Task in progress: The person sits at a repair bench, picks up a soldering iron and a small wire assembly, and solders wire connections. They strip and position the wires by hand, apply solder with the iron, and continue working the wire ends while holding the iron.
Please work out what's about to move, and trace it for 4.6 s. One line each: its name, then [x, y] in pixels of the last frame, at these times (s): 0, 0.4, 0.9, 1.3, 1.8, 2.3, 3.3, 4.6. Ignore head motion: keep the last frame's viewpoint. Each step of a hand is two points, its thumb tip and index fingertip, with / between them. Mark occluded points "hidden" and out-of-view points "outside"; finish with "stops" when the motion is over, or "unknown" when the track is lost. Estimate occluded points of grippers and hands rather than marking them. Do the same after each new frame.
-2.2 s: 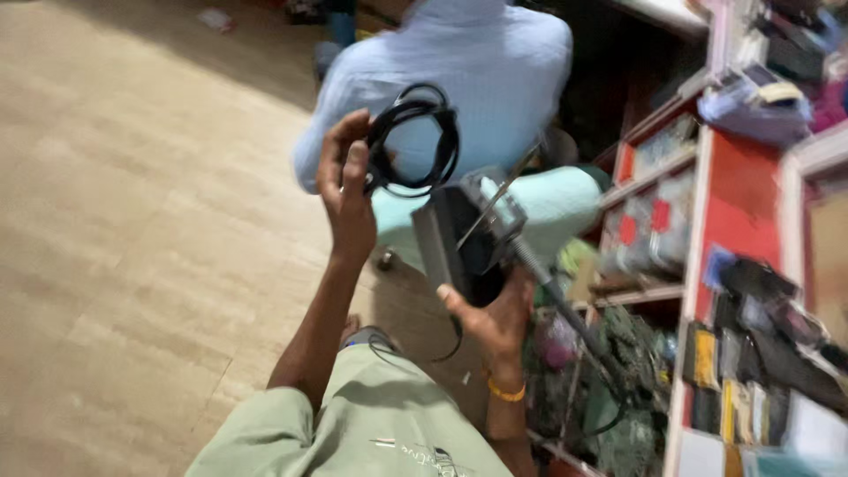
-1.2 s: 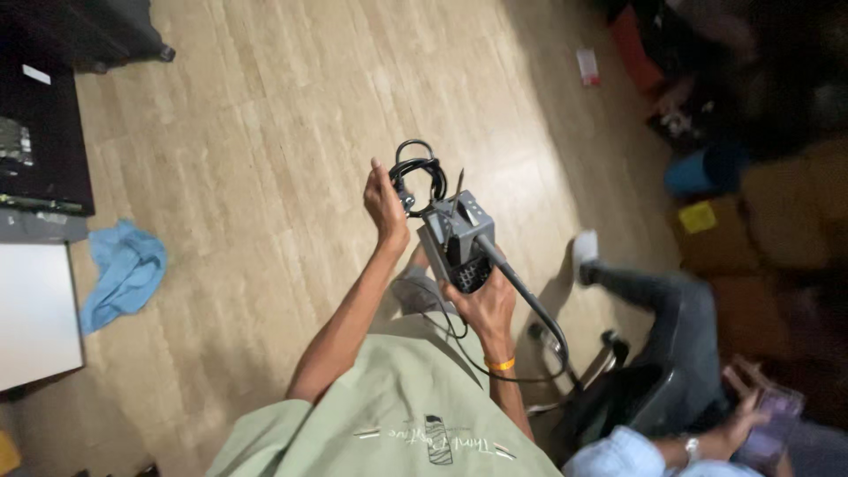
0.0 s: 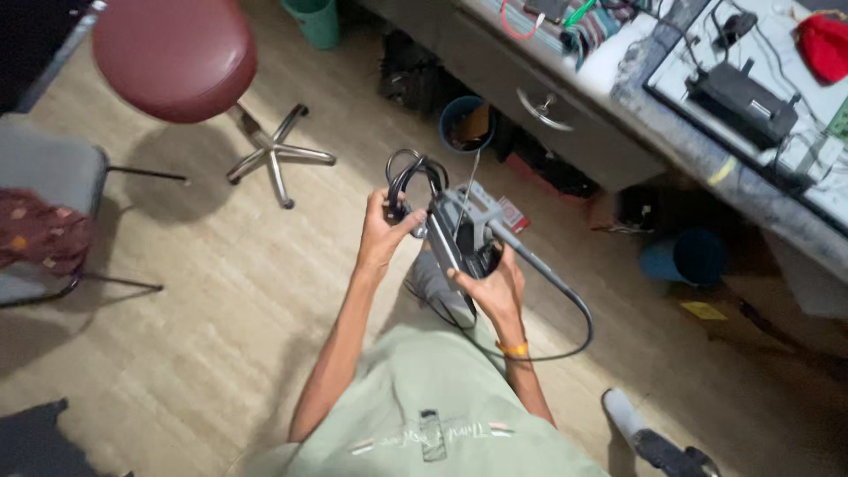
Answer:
soldering iron with black stand: [473, 228] [517, 59] [530, 8] [517, 18] [507, 26] outside outside outside
silver soldering station power box: [443, 241] [483, 67] outside [486, 23] [477, 29] outside outside outside
coiled black power cord with plug: [416, 183] outside outside outside outside outside outside outside
left hand: [420, 219]/[400, 199] [473, 55]/outside outside outside outside outside outside outside
right hand: [451, 271]/[495, 233] [477, 110]/[527, 96] [486, 48]/[544, 59] [472, 46]/[520, 67] [463, 53]/[512, 71] [467, 30]/[522, 26] [468, 37]/[529, 26] outside

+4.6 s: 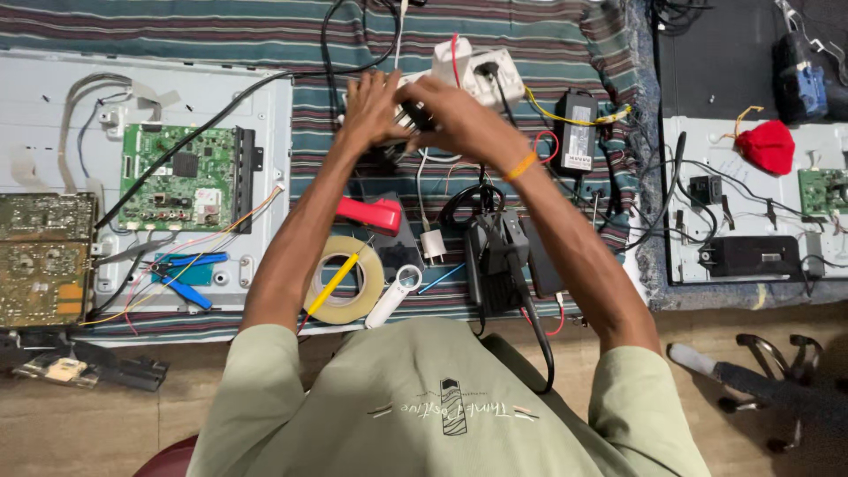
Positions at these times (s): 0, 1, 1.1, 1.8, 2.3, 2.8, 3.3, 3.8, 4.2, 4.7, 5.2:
coiled black power cord with plug: [473, 208] [461, 212] [462, 210] [444, 204] [434, 192] [437, 183] [438, 183] [444, 184] [435, 177] stops
white power strip: [444, 98] [479, 91] [480, 89] [481, 91] [475, 87] [477, 90] [478, 88] [479, 94] [455, 113] stops
left hand: [425, 137]/[405, 57] [433, 134]/[416, 83] [429, 113]/[418, 95] [426, 93]/[423, 94] [423, 63]/[421, 62] [424, 109]/[415, 88] [424, 109]/[415, 87] [432, 119]/[422, 97] [408, 117]/[397, 98] [342, 199]/[343, 193] [335, 283]/[336, 273]
right hand: [410, 148]/[398, 97] [442, 97]/[461, 100] [437, 100]/[452, 112] [442, 126]/[434, 88] [455, 110]/[453, 78] [459, 88]/[462, 75] [459, 99]/[447, 73] [459, 108]/[459, 82] [473, 94]/[469, 66] [523, 178]/[527, 160] [478, 129]/[485, 74]

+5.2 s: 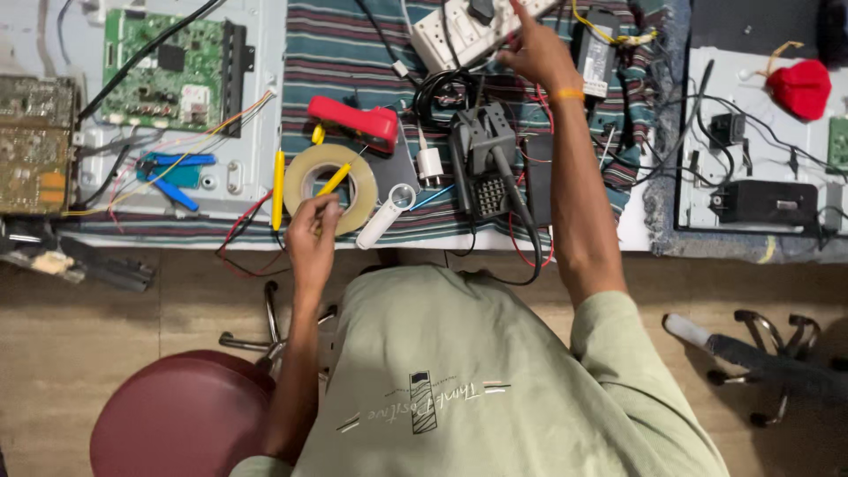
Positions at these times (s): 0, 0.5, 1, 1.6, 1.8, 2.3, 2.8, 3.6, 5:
soldering iron with black stand: [486, 159] [486, 159] [485, 157] [449, 154] [382, 178] [321, 143] [332, 140] [345, 168] [336, 165]
yellow test probe with red lead: [278, 189] [278, 189] [278, 189] [278, 189] [278, 189] [278, 189] [278, 189] [293, 166] [255, 168]
yellow test probe with black lead: [333, 182] [333, 182] [333, 182] [333, 182] [333, 182] [333, 182] [333, 182] [303, 139] [276, 188]
maroon swivel stool: [179, 421] [179, 421] [179, 421] [179, 421] [179, 421] [179, 421] [179, 421] [179, 421] [138, 410]
left hand: [334, 206]/[336, 197] [421, 247]/[422, 241] outside outside outside outside [301, 322]/[315, 312] [291, 168]/[279, 164] [189, 337]/[184, 339]
right hand: [495, 53]/outside [497, 196]/[531, 156] [464, 184]/[510, 150] [447, 198]/[491, 163] [394, 219]/[436, 182] [348, 194]/[386, 158] [350, 185]/[395, 153] [353, 217]/[397, 188] [215, 252]/[211, 244]

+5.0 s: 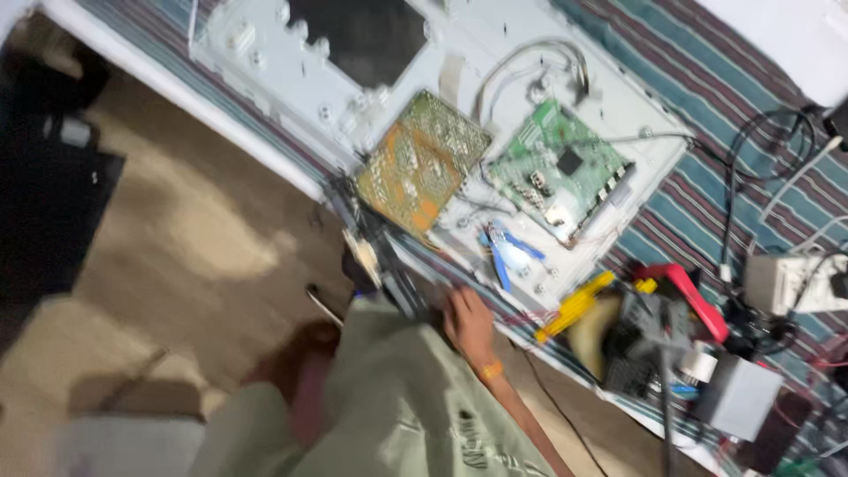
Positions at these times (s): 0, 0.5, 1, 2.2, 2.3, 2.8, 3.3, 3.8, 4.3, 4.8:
left hand: [350, 327]/[338, 320] [347, 299]/[335, 300] [360, 251]/[352, 257] [422, 301]/[424, 279] [423, 298]/[425, 277] [429, 289]/[417, 274] [417, 304]/[393, 292] [413, 253]/[411, 240] [430, 261]/[433, 244] [442, 242]/[440, 222]
right hand: [445, 298]/[447, 291] [443, 289]/[457, 279] [456, 268]/[473, 263] [443, 318]/[455, 319] [439, 324]/[460, 328] [441, 336]/[452, 346] [432, 362]/[439, 366] [432, 359]/[441, 363] [432, 364]/[441, 364] [431, 357]/[439, 356]

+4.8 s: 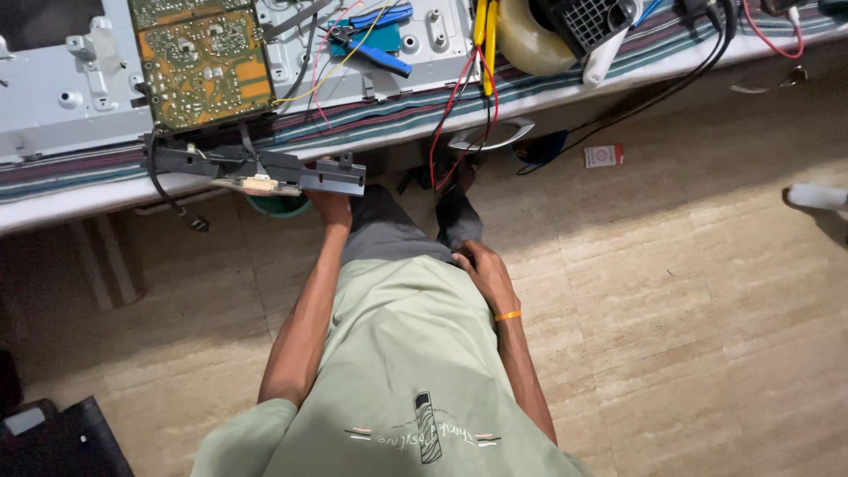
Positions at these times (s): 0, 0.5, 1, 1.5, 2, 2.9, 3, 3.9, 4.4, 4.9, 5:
grey-fronted drawer with metal handle: [490, 134] [511, 173] [519, 204] [528, 226] [529, 223] [536, 214] [536, 214] [536, 214] [536, 214] [533, 205] [531, 203]
left hand: [339, 139]/[321, 126] [342, 176]/[352, 184] [372, 206]/[371, 230] [403, 259]/[387, 262] [404, 254]/[390, 258] [407, 243]/[394, 251] [408, 242]/[396, 248] [406, 241]/[397, 246] [400, 237]/[396, 242] [391, 230]/[389, 231] [390, 223]/[387, 226]
right hand: [447, 249]/[455, 242] [509, 220]/[509, 218] [494, 158]/[493, 153] [467, 116]/[475, 109] [462, 97]/[470, 89] [472, 90]/[478, 81] [471, 89]/[476, 79] [481, 89]/[481, 77] [480, 88]/[478, 76] [498, 123]/[492, 110] [498, 137]/[491, 124]

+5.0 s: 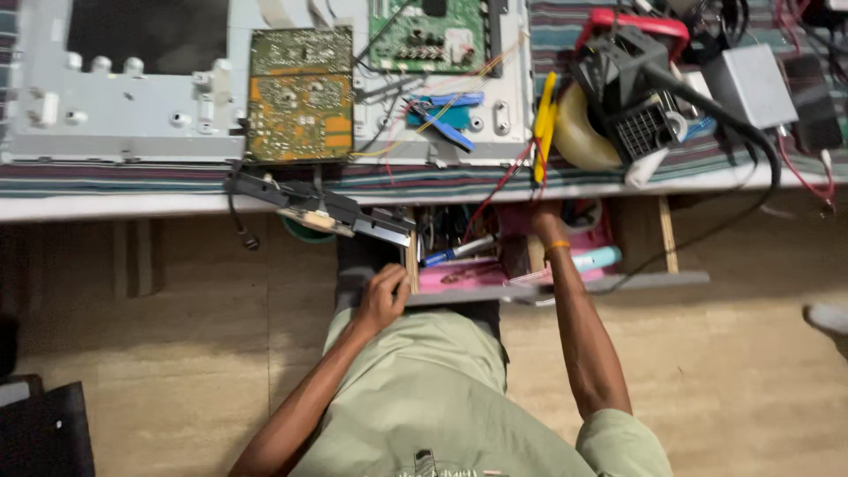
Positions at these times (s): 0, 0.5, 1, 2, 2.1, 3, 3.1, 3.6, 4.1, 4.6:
grey-fronted drawer with metal handle: [550, 281] [545, 254] [544, 223] [526, 217] stops
small blue solder wire spool: hidden [527, 239] [505, 232] [455, 257] [453, 259] [447, 273] [447, 275] [447, 249] [469, 272] [450, 246]
left hand: [412, 273]/[410, 275] [402, 230]/[400, 224] [382, 194]/[354, 178] [457, 266]/[462, 251] [454, 266]/[460, 252] [438, 265]/[451, 263] [441, 267]/[455, 267] [439, 240]/[448, 243] [471, 257]/[478, 258] [453, 240]/[466, 236]
right hand: [525, 210]/[520, 197] [528, 246]/[550, 221] [516, 241]/[515, 218] [454, 272]/[465, 251] [460, 270]/[465, 255] [462, 275]/[463, 270] [471, 272]/[469, 269] [472, 312]/[473, 313] [463, 293]/[483, 265] [458, 261]/[473, 237]

